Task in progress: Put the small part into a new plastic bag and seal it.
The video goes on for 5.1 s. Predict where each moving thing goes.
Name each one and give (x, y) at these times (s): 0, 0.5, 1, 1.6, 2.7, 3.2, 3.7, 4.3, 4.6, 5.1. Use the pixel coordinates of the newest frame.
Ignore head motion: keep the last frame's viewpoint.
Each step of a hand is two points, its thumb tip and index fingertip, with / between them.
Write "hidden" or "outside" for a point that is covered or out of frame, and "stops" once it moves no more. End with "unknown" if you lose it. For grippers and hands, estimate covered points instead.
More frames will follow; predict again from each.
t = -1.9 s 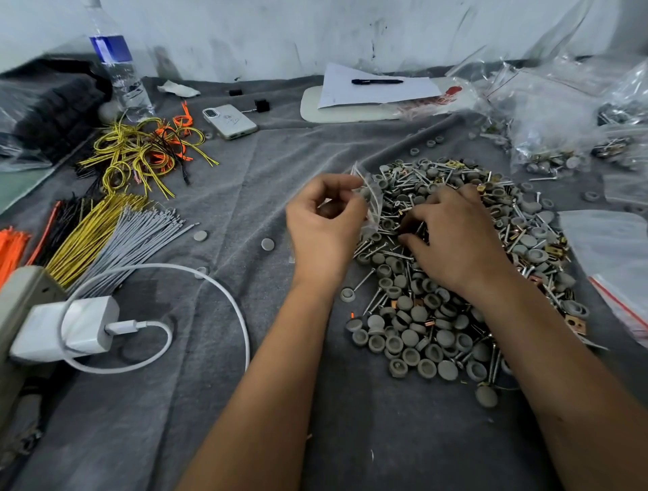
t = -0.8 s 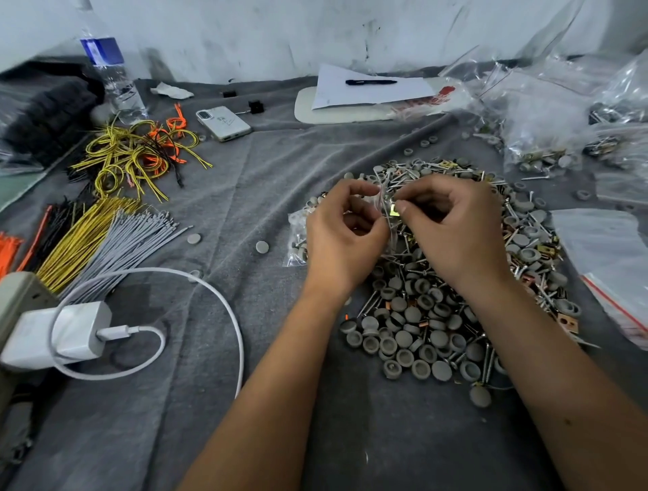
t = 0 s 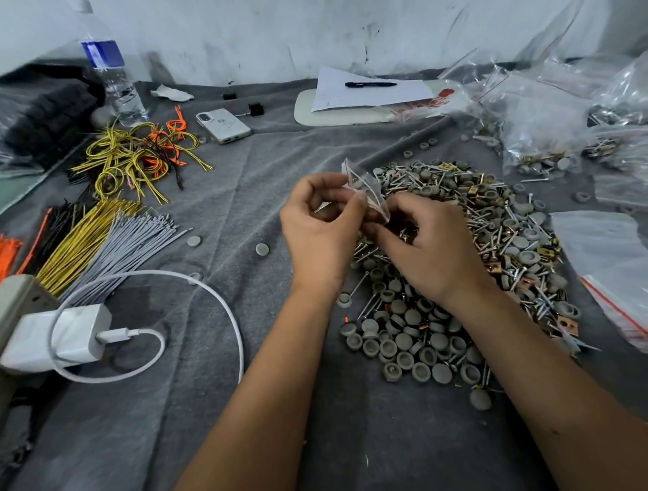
clear zip bag filled with hardware: (362, 200) (367, 209) (385, 208) (384, 239) (387, 244) (392, 240) (392, 244) (385, 238) (385, 239) (386, 244)
left hand: (358, 197)/(345, 183) (303, 188)/(316, 186) (346, 176)/(366, 186) (375, 205)/(375, 199) (372, 211)/(369, 217) (369, 208)/(365, 213) (375, 209)/(370, 216) (365, 203)/(367, 203) (368, 204)/(368, 205) (379, 208)/(378, 209)
right hand: (364, 221)/(369, 218) (409, 165)/(396, 172) (414, 155)/(403, 167) (408, 179)/(395, 187) (391, 195)/(388, 200) (395, 194)/(394, 200) (382, 203)/(382, 205) (404, 190)/(399, 191) (402, 191)/(397, 196) (398, 190)/(389, 198)

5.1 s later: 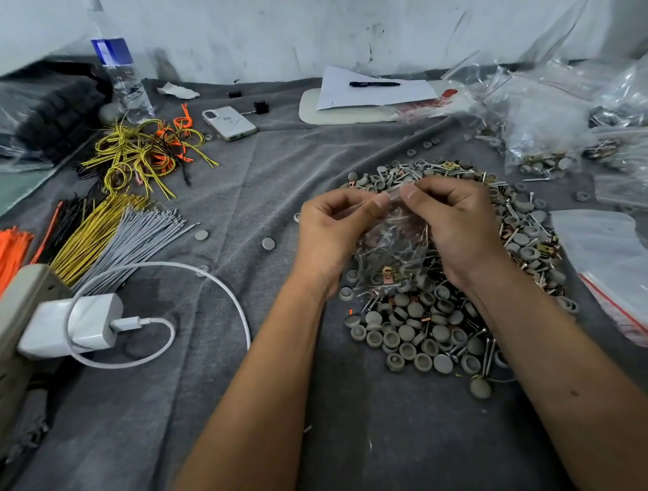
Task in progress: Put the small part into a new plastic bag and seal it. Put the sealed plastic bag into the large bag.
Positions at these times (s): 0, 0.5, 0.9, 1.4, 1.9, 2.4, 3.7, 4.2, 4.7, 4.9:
clear zip bag filled with hardware: (390, 239) (391, 240) (391, 233) (393, 228) (414, 216) (526, 125) (548, 132) stops
clear zip bag with red seal strip: (604, 268) (604, 268) (604, 268) (604, 268) (604, 268) (604, 268) (604, 268) outside (635, 163) (511, 171)
left hand: (383, 204)/(383, 205) (382, 205)/(377, 213) (378, 201)/(375, 205) (361, 196)/(368, 203) (397, 194)/(388, 191) (522, 170)/(503, 133) (581, 217)/(561, 186) (603, 198)/(564, 171) (582, 115)/(570, 125) (487, 158)/(476, 151)
right hand: (402, 187)/(394, 194) (404, 185)/(403, 197) (415, 177)/(411, 185) (423, 173)/(419, 183) (444, 159)/(439, 166) (579, 87)/(555, 116) (633, 171)/(642, 144) (592, 304)/(617, 293) (647, 102)/(638, 115) (556, 105)/(559, 100)

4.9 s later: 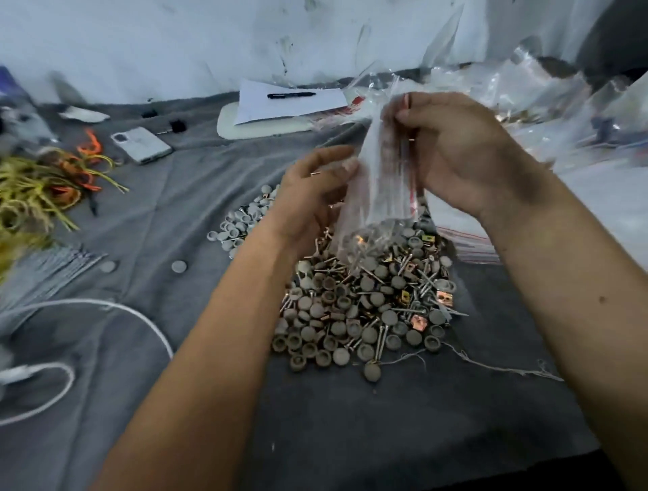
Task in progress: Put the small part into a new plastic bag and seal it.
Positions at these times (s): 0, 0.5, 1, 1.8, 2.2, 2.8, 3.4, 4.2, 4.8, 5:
clear zip bag with red seal strip: (377, 177) (239, 218) (230, 258) (240, 238) (244, 232) (253, 222) (236, 232) (251, 223) (233, 220) (174, 203)
left hand: (356, 168)/(355, 160) (204, 221)/(207, 213) (261, 205)/(242, 219) (292, 246)/(283, 241) (271, 228)/(281, 241) (262, 221)/(262, 237) (273, 235)/(270, 255) (238, 222)/(237, 241) (204, 216)/(207, 232) (139, 211)/(151, 231)
right hand: (393, 120)/(387, 118) (275, 192)/(259, 182) (270, 221)/(280, 240) (268, 226)/(273, 233) (274, 220)/(278, 232) (284, 227)/(280, 230) (279, 220)/(266, 232) (295, 217)/(300, 230) (256, 235)/(284, 215) (263, 252)/(277, 246)

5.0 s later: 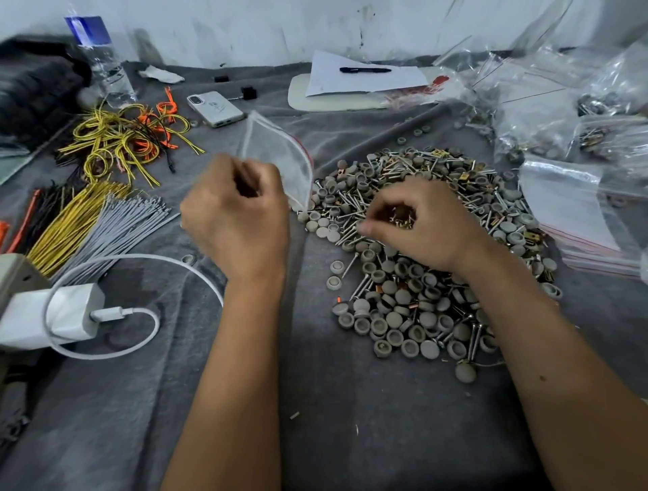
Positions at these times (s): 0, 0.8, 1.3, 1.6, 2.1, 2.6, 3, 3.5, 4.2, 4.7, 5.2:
clear zip bag with red seal strip: (277, 162) (303, 217) (325, 204) (311, 201) (314, 201) (316, 204) (320, 206) (332, 201) (334, 202) (328, 206) (331, 201)
left hand: (244, 167)/(251, 189) (344, 200)/(340, 224) (318, 182)/(319, 212) (296, 183)/(295, 209) (301, 187)/(302, 209) (343, 192)/(339, 217) (346, 189)/(338, 220) (315, 191)/(315, 213) (322, 192)/(317, 214) (347, 185)/(345, 215) (322, 181)/(325, 213)
right hand: (356, 226)/(366, 222) (364, 220)/(366, 206) (368, 195)/(372, 185) (333, 266)/(338, 248) (350, 251)/(343, 247) (366, 211)/(363, 193) (362, 219)/(369, 206) (377, 192)/(370, 181) (360, 242)/(362, 231) (371, 203)/(369, 190) (378, 188)/(381, 182)

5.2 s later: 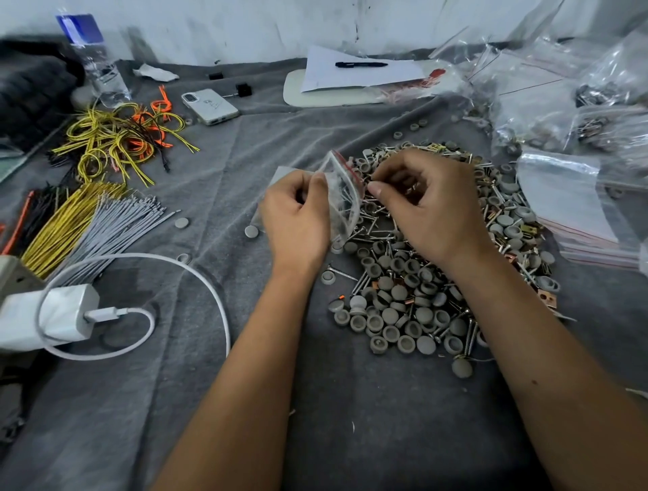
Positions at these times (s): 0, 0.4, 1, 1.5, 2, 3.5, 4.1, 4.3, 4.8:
left hand: (316, 177)/(320, 209) (306, 177)/(308, 204) (323, 182)/(322, 210) (336, 179)/(334, 209) (309, 175)/(314, 202) (332, 184)/(335, 207) (306, 181)/(311, 204) (306, 181)/(312, 200) (335, 182)/(337, 205)
right hand: (373, 183)/(375, 176) (355, 257)/(361, 248) (369, 197)/(374, 189) (368, 206)/(364, 191) (379, 181)/(386, 171) (390, 174)/(389, 167) (369, 224)/(363, 211) (370, 215)/(368, 204) (376, 177)/(381, 166)

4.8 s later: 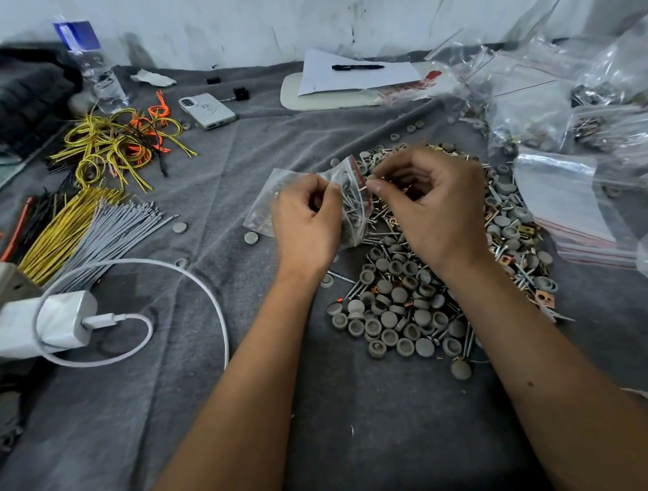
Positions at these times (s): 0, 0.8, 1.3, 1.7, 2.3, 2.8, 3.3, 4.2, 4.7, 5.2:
left hand: (332, 185)/(335, 208) (310, 179)/(317, 203) (305, 180)/(312, 202) (327, 185)/(333, 207) (325, 183)/(331, 206) (304, 182)/(310, 203) (310, 184)/(318, 206) (315, 182)/(326, 205) (307, 183)/(315, 204) (318, 184)/(326, 206)
right hand: (373, 180)/(378, 168) (370, 193)/(374, 188) (362, 211)/(365, 209) (369, 181)/(374, 172) (352, 202)/(356, 191) (356, 237)/(360, 223) (378, 183)/(375, 168) (374, 180)/(377, 170) (353, 239)/(361, 226) (375, 173)/(379, 163)

